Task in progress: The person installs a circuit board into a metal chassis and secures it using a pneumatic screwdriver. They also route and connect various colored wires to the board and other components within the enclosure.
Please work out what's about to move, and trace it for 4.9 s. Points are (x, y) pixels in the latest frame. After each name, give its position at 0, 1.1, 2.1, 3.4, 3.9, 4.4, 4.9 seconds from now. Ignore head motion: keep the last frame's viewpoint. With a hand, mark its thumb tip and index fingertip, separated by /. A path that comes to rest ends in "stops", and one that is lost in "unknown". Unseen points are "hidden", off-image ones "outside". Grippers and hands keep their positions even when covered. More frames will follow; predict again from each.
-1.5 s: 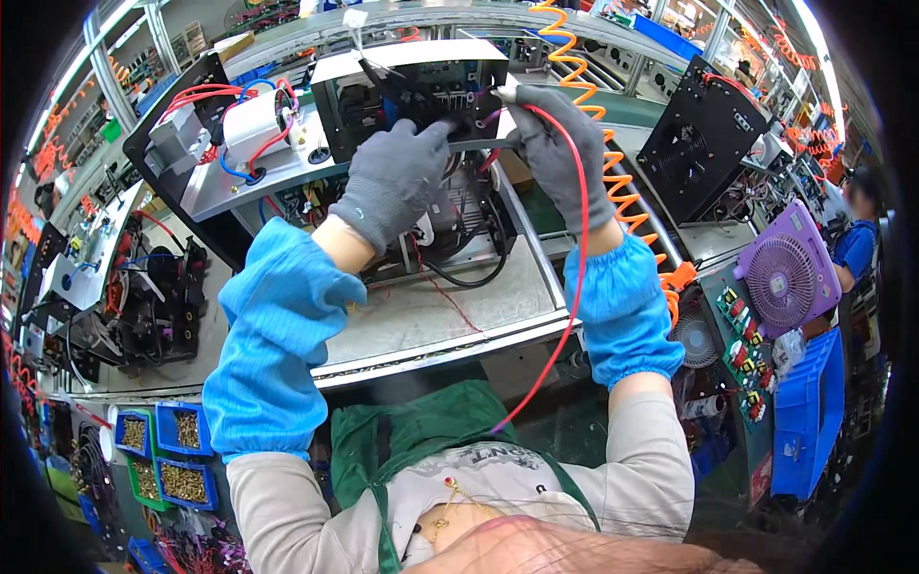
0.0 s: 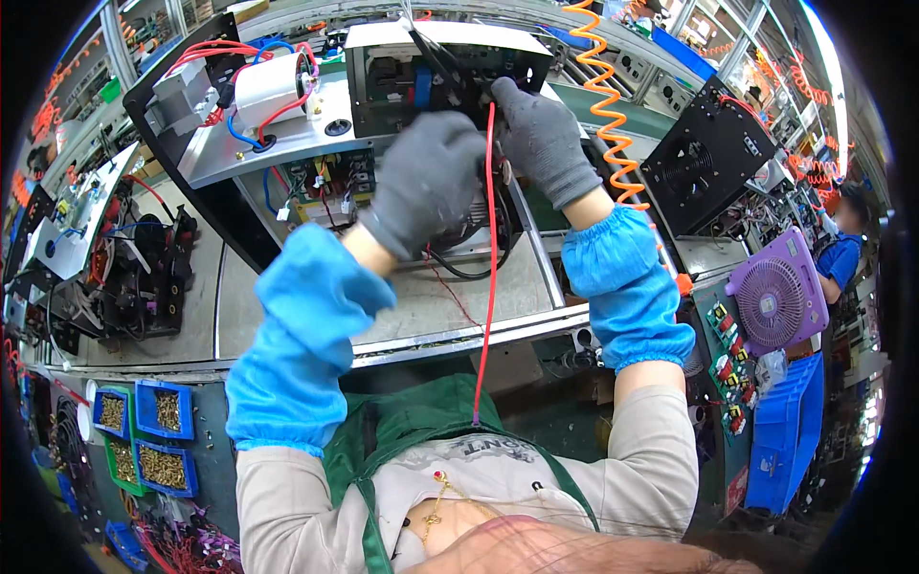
red wire with purple ends: (492, 244) (473, 194) (553, 126) stops
red lead with ring terminal: hidden hidden (430, 174) (424, 185) (436, 178) (434, 184) (424, 220)
left hand: (476, 176)/(488, 153) (441, 289)/(444, 286) (390, 254)/(382, 226) (390, 225)/(387, 211) (396, 222)/(393, 210) (398, 219)/(394, 215) (399, 235)/(395, 226)
right hand: (503, 112)/(495, 94) (469, 253)/(473, 251) (446, 208)/(450, 209) (439, 210)/(447, 206) (447, 207)/(456, 202) (429, 214)/(442, 205) (433, 199)/(442, 192)

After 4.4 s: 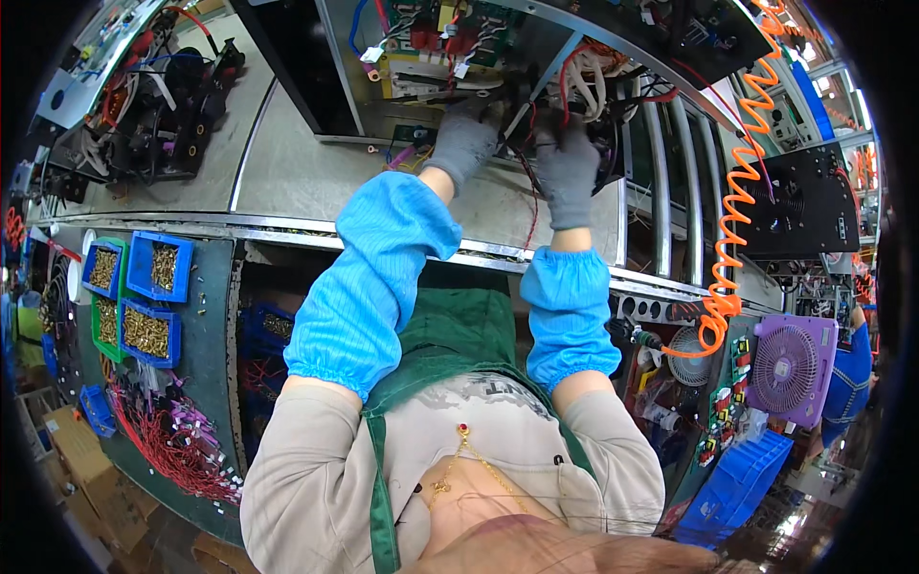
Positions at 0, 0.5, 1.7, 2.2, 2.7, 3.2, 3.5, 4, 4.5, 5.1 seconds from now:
open metal chassis: (495, 22) (495, 22) (495, 22) (495, 22) (495, 22) (495, 22) (515, 5) (536, 10) stops
gray conveyor pallet: (474, 208) (474, 208) (474, 208) (474, 208) (474, 208) (474, 208) (436, 199) (432, 208) (424, 202) (424, 202)
red lead with ring terminal: (563, 89) (534, 121) (470, 110) (441, 111) (469, 94) (437, 113) (437, 113) (437, 113) (437, 113) hidden
left hand: (500, 108)/(494, 101) (495, 125)/(492, 113) (405, 125)/(400, 126) (365, 129)/(360, 122) (450, 99)/(440, 98) (372, 136)/(387, 114) (306, 113)/(291, 90) (340, 97)/(321, 88) (436, 114)/(429, 119) (473, 132)/(467, 134)
right hand: (544, 117)/(559, 114) (555, 104)/(567, 101) (597, 69)/(596, 74) (577, 102)/(584, 106) (495, 111)/(505, 93) (488, 140)/(490, 125) (592, 214)/(599, 203) (628, 280)/(642, 274) (535, 191)/(538, 180) (495, 129)/(498, 119)

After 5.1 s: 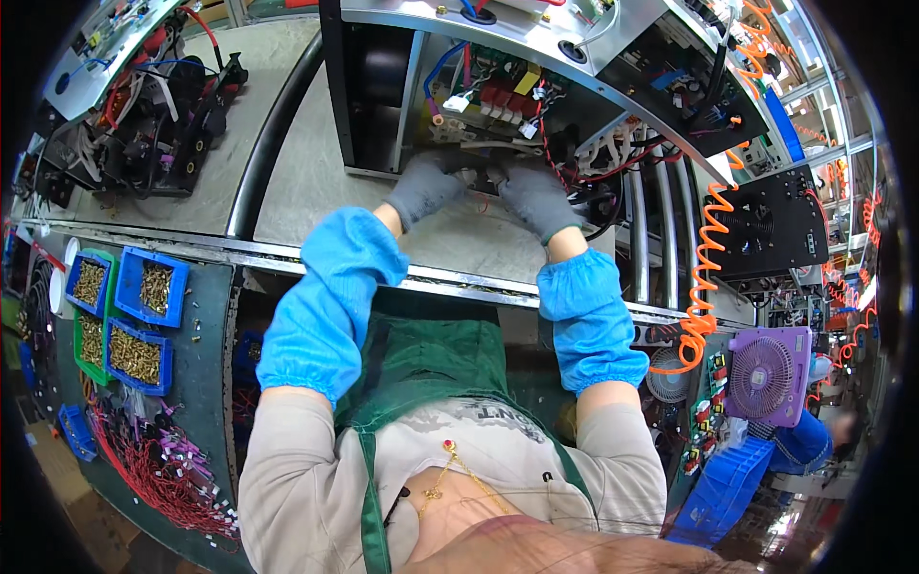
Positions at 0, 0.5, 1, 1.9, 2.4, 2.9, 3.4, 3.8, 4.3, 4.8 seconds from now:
short black lead with ring terminal: (485, 146) (460, 149) (440, 152) (436, 167) (461, 159) (488, 150) (497, 152) (503, 153) (460, 146) (460, 146)
left hand: (476, 172)/(469, 173) (490, 169)/(484, 157) (439, 147)/(443, 138) (426, 180)/(416, 177) (449, 163)/(441, 158) (467, 161)/(475, 136) (512, 205)/(527, 195) (491, 136)/(486, 130) (439, 173)/(430, 151) (431, 294)/(436, 282)
right hand: (497, 170)/(498, 160) (493, 161)/(505, 159) (462, 148)/(473, 129) (465, 166)/(463, 158) (457, 151)/(459, 140) (486, 160)/(493, 147) (496, 185)/(497, 172) (517, 170)/(529, 177) (584, 319)/(597, 300) (620, 365)/(626, 349)

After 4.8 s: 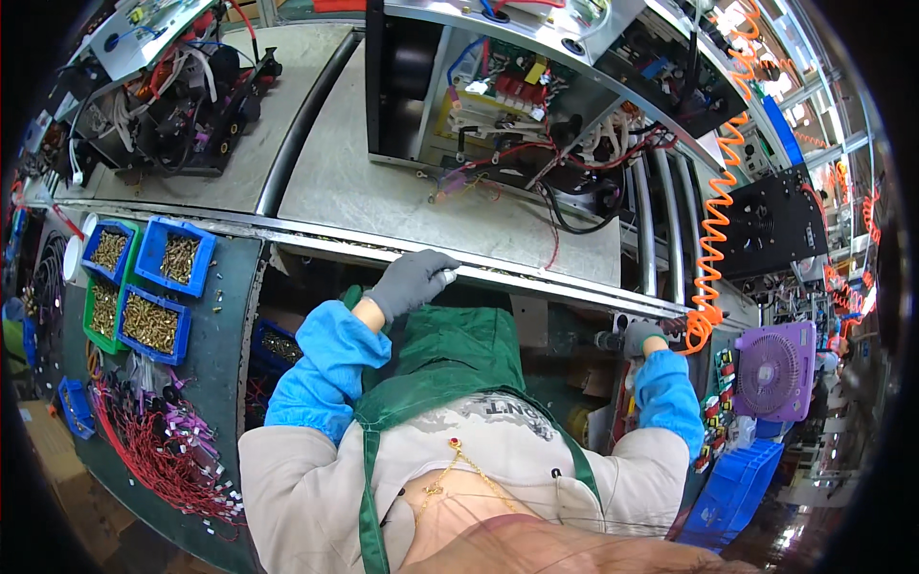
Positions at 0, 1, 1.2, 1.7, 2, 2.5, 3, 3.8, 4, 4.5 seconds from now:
silver pneumatic screwdriver: (617, 342) (477, 272) (470, 270) (473, 275) (491, 304) (519, 336) (533, 312) (529, 301) (531, 302) (552, 295)
brass screw: hidden hidden hidden hidden hidden hidden hidden (486, 165) (497, 168) (530, 149)
left hand: (450, 276)/(454, 265) (147, 250)/(140, 241) (116, 295)/(108, 292) (124, 280)/(118, 273) (101, 303)/(100, 307) (72, 295)/(62, 293) (366, 172)/(378, 162) (480, 150)/(488, 173) (491, 155)/(490, 178) (446, 127)/(468, 144)
right hand: (629, 356)/(634, 341) (487, 264)/(486, 273) (482, 266)/(486, 272) (480, 270)/(476, 281) (516, 286)/(481, 305) (536, 343)/(510, 310) (541, 342)/(526, 272) (517, 333)/(524, 271) (524, 331)/(524, 272) (553, 325)/(549, 258)

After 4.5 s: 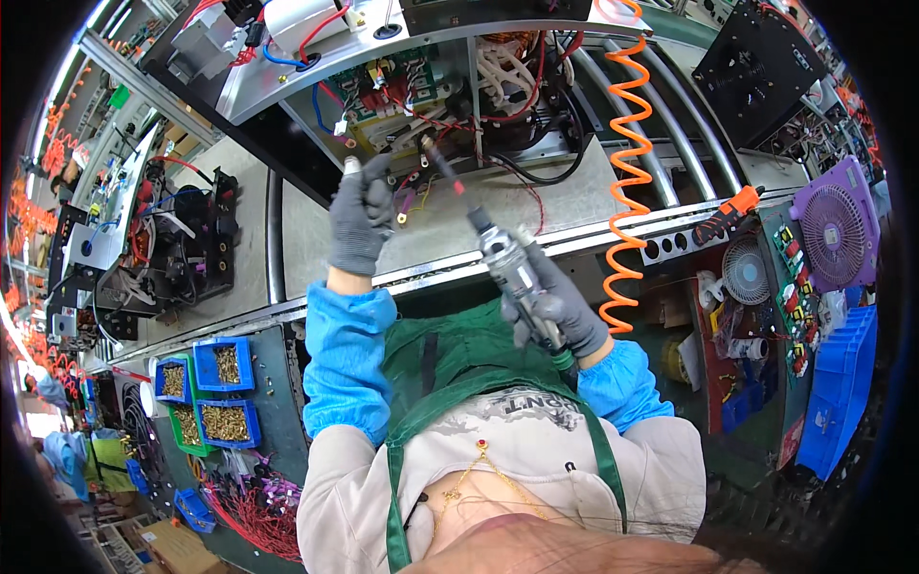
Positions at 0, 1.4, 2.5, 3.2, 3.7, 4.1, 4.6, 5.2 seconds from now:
silver pneumatic screwdriver: (513, 273) (453, 211) (449, 205) (489, 267) (487, 269) (492, 275) (492, 211) (458, 212)
brass screw: (427, 142) (408, 113) (407, 112) hidden hidden hidden hidden hidden
brass screw: hidden hidden hidden (409, 145) (404, 152) (400, 164) (431, 110) hidden
left hand: (361, 163)/(392, 164) (396, 135)/(387, 112) (393, 117)/(395, 119) (389, 148)/(401, 152) (387, 142)/(399, 154) (395, 142)/(405, 158) (384, 139)/(382, 140) (385, 156)/(381, 136)
right hand: (529, 302)/(514, 229) (470, 186)/(461, 160) (467, 169)/(449, 159) (493, 285)/(484, 221) (486, 289)/(480, 219) (503, 290)/(485, 229) (491, 220)/(491, 162) (469, 182)/(464, 159)

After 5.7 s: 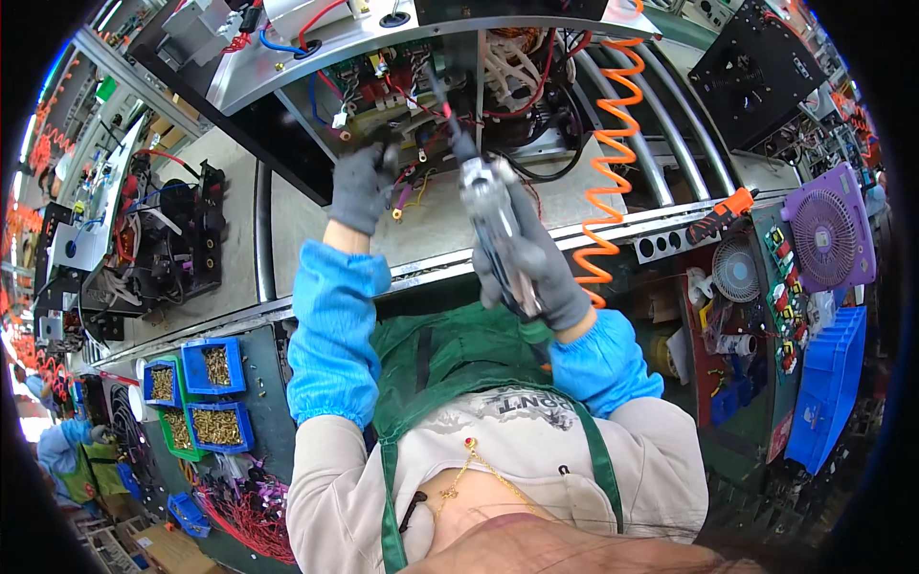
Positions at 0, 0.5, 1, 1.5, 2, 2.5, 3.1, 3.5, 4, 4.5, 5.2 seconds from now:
silver pneumatic screwdriver: (495, 222) (508, 268) (508, 269) (521, 266) (518, 249) (518, 251) (514, 248) (504, 238) (490, 214) (483, 213) (478, 211)
brass screw: hidden (420, 147) (419, 151) (442, 134) (444, 123) (449, 130) (444, 129) (445, 123) hidden hidden hidden
left hand: (393, 160)/(390, 151) (409, 141)/(431, 145) (407, 140)/(431, 140) (417, 138)/(431, 134) (435, 132)/(428, 129) (439, 127)/(438, 124) (452, 134)/(451, 127) (441, 124)/(444, 119) (445, 125)/(443, 126) (443, 119)/(440, 119) (439, 159)/(444, 164)
right hand: (507, 237)/(493, 174) (510, 292)/(502, 220) (514, 290)/(501, 221) (540, 282)/(515, 222) (523, 271)/(513, 202) (521, 271)/(515, 203) (517, 271)/(509, 203) (508, 260)/(505, 193) (500, 206)/(484, 161) (495, 197)/(484, 157) (485, 195)/(476, 157)

